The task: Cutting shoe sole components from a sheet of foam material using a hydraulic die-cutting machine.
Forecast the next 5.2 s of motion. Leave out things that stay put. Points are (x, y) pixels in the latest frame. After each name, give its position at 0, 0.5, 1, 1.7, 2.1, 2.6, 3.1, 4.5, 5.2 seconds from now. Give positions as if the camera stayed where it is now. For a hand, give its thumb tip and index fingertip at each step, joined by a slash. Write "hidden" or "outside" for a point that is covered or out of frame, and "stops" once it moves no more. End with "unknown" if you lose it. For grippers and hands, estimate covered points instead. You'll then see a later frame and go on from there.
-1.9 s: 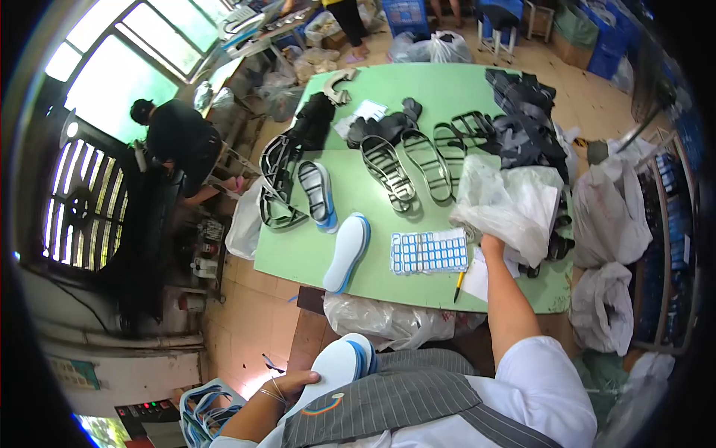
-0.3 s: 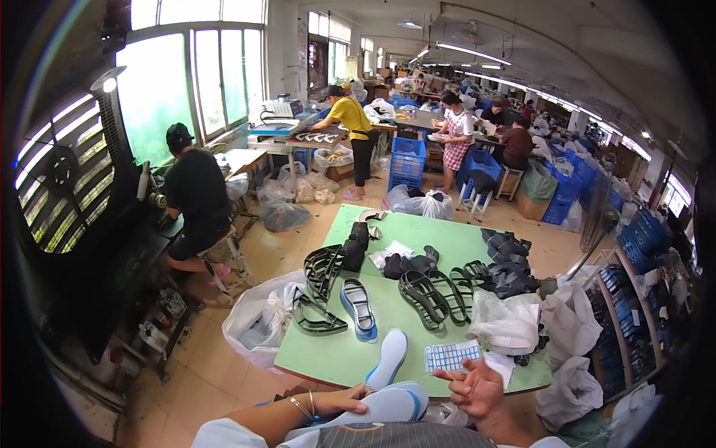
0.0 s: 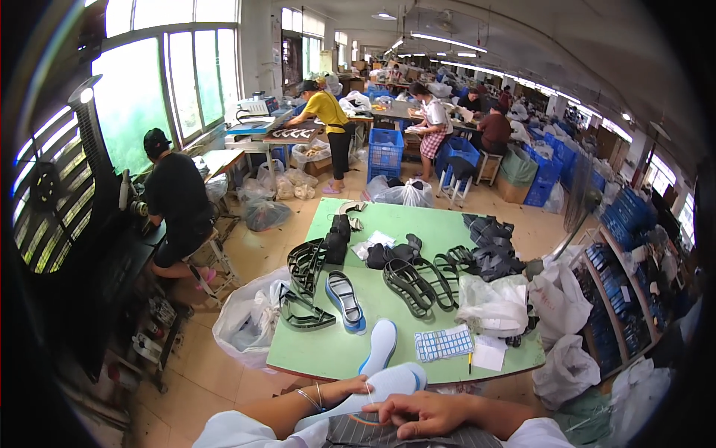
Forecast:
first stack of white-and-blue foam soles: (375, 392) (368, 383) (312, 343) hidden hidden hidden hidden hidden hidden
left hand: (371, 385)/(379, 385) (337, 377)/(358, 365) (317, 318)/(310, 323) (438, 313)/(425, 293) (591, 370)/(592, 355) unknown
right hand: (403, 434)/(385, 425) (394, 400)/(387, 388) (439, 434)/(443, 434) (581, 405)/(582, 404) unknown

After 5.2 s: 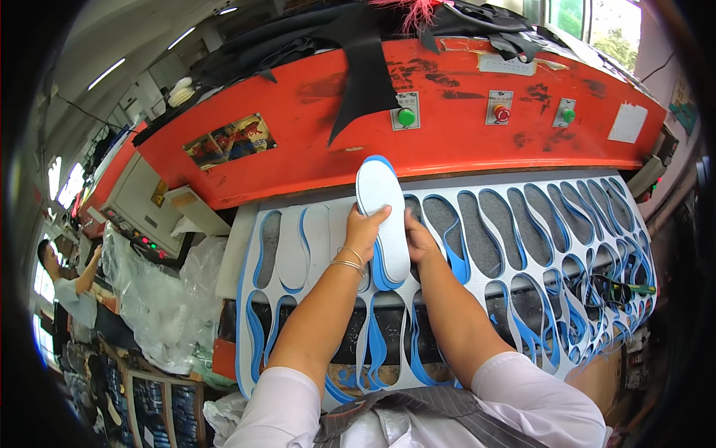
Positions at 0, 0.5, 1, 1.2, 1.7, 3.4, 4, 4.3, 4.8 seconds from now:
second stack of white-and-blue foam soles: (381, 222) (343, 261) (305, 240) (333, 242) (261, 275) (254, 219) hidden hidden hidden
left hand: (388, 204)/(379, 197) (335, 284)/(331, 250) (307, 258)/(322, 258) (334, 252)/(350, 243) (272, 289)/(272, 272) (254, 222)/(266, 212) (330, 259)/(342, 209) (416, 352)/(434, 300) (509, 399)/(508, 373)
right hand: (397, 215)/(383, 214) (369, 243)/(371, 232) (366, 203)/(363, 224) (362, 204)/(355, 225) (331, 227)/(350, 218) (288, 205)/(307, 199) (509, 447)/(507, 446) outside outside

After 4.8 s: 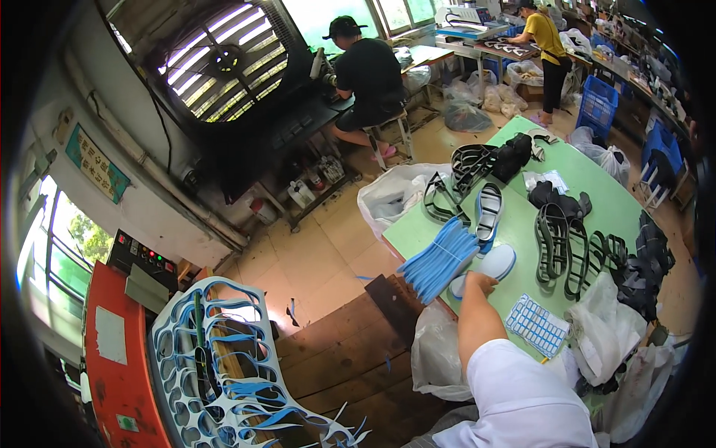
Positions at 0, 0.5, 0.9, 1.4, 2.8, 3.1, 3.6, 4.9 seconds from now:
second stack of white-and-blue foam soles: hidden (343, 422) (326, 356) (324, 358) (420, 399) (411, 418) (378, 441) (383, 447)
thin stack of white-and-blue foam soles: (486, 270) (497, 281) (370, 349) hidden hidden hidden hidden hidden
left hand: outside outside/(335, 437) (334, 349)/(331, 341) (325, 366)/(313, 325) (416, 407)/(407, 405) (394, 418)/(397, 419) outside/(373, 429) outside/(366, 435)
right hand: (469, 273)/(497, 285) (480, 281)/(485, 282) (357, 371)/(360, 364) (332, 387)/(346, 358) (566, 322)/(572, 323) (577, 334)/(576, 336) (580, 332)/(578, 332) (414, 410)/(402, 420)

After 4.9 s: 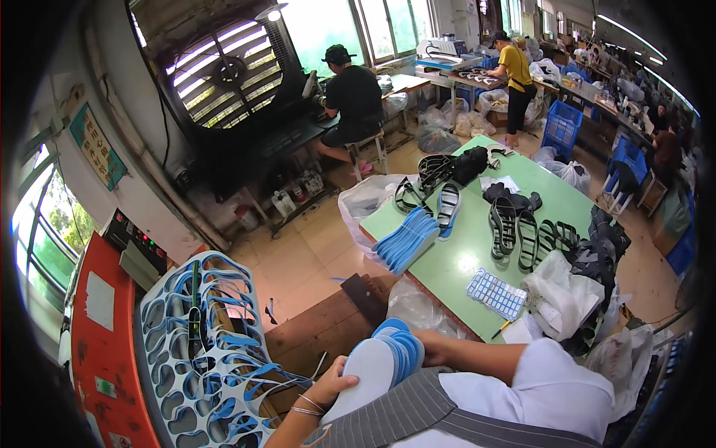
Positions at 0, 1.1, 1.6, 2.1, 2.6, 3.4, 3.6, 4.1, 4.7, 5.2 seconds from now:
second stack of white-and-blue foam soles: (375, 365) (386, 301) (438, 267) (430, 256) (431, 258) hidden hidden hidden hidden hidden
white-and-blue layered foam sheet with cutouts: (204, 353) (204, 353) (204, 353) (204, 353) (204, 353) (196, 388) (203, 407) (182, 409) (186, 381) (186, 381)
sole-shaped metal cutting die: (195, 321) (195, 321) (195, 321) (195, 321) (195, 321) (195, 321) (223, 351) (208, 320) (194, 380) (196, 385)
left hand: (357, 377)/(357, 363) (379, 296)/(373, 283) (428, 325)/(417, 315) (343, 348)/(338, 346) (220, 406)/(210, 412) (246, 439)/outside (246, 439)/outside (274, 426)/(280, 439) outside outside
right hand: (399, 332)/(389, 344) (402, 317)/(398, 306) (452, 262)/(433, 268) (446, 260)/(442, 267) (462, 275)/(474, 277) (234, 336)/(218, 332) (232, 330)/(215, 332) (213, 286)/(203, 287) (192, 363)/(184, 359) (178, 326)/(180, 325)

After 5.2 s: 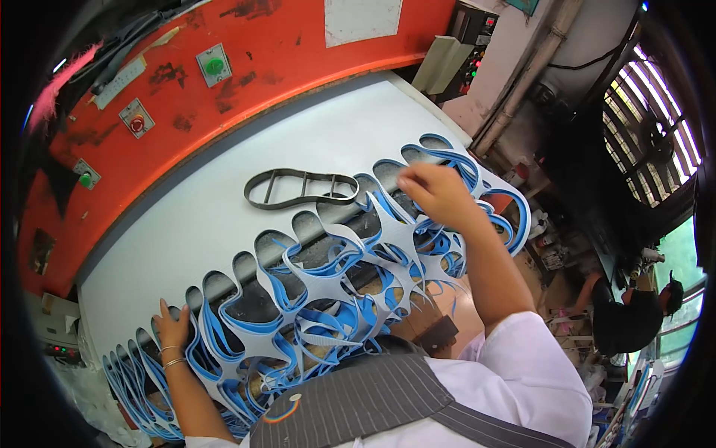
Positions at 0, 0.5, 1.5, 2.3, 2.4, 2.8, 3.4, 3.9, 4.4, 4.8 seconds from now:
white-and-blue layered foam sheet with cutouts: (302, 246) (282, 252) (246, 273) stops
sole-shaped metal cutting die: (301, 188) (301, 188) (270, 256) (218, 418) (209, 415) (208, 411) outside (102, 386) (112, 326) (108, 343)
flat white slab: hidden hidden outside outside (206, 38) (177, 384) (197, 447) (157, 370) (140, 24) hidden
left hand: (182, 307)/(161, 299) (168, 316)/(155, 306) (259, 304)/(228, 256) (248, 440)/(225, 414) (234, 434)/(206, 424) (200, 434)/(186, 404) outside (119, 397)/(101, 382) (129, 336)/(110, 324) (123, 361)/(117, 354)
right hand: (402, 185)/(402, 181) (375, 191)/(367, 164) (222, 164)/(216, 128) outside (260, 38)/(248, 31) (168, 338)/(173, 331) (182, 419)/(185, 410) (179, 347)/(162, 336) (153, 25)/(154, 10) (141, 378)/(125, 340)

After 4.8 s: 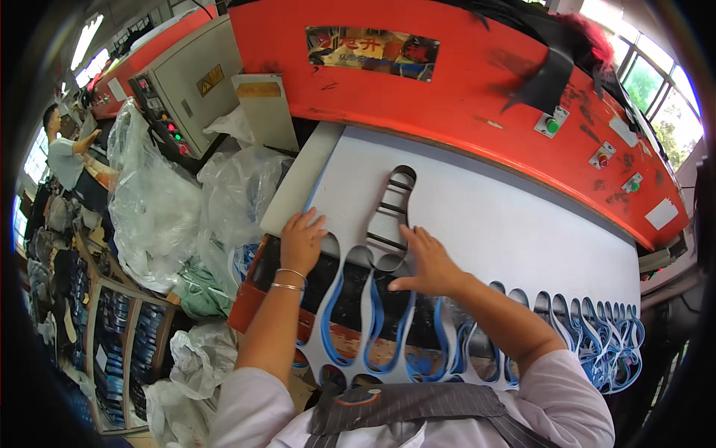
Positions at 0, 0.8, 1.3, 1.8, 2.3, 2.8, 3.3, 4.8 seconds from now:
white-and-blue layered foam sheet with cutouts: (459, 269) (459, 269) (458, 254) (480, 267) (480, 267) (450, 243) (379, 233) (379, 233)
sole-shaped metal cutting die: (390, 218) (338, 175) (358, 156) (358, 156) (358, 156) (358, 156) (322, 173) (368, 195)
left hand: (323, 232)/(324, 219) (314, 225)/(317, 208) (451, 202)/(451, 190) (554, 194)/(543, 195) (447, 297)/(430, 295) (426, 318)/(418, 315) (317, 228)/(321, 222) (347, 171)/(350, 163)
right hand: (391, 289)/(404, 234) (332, 225)/(352, 195) (587, 195)/(604, 184) (652, 212)/(649, 225) (661, 213)/(662, 215) (402, 152)/(396, 148) (334, 234)/(333, 227) (394, 184)/(398, 175)

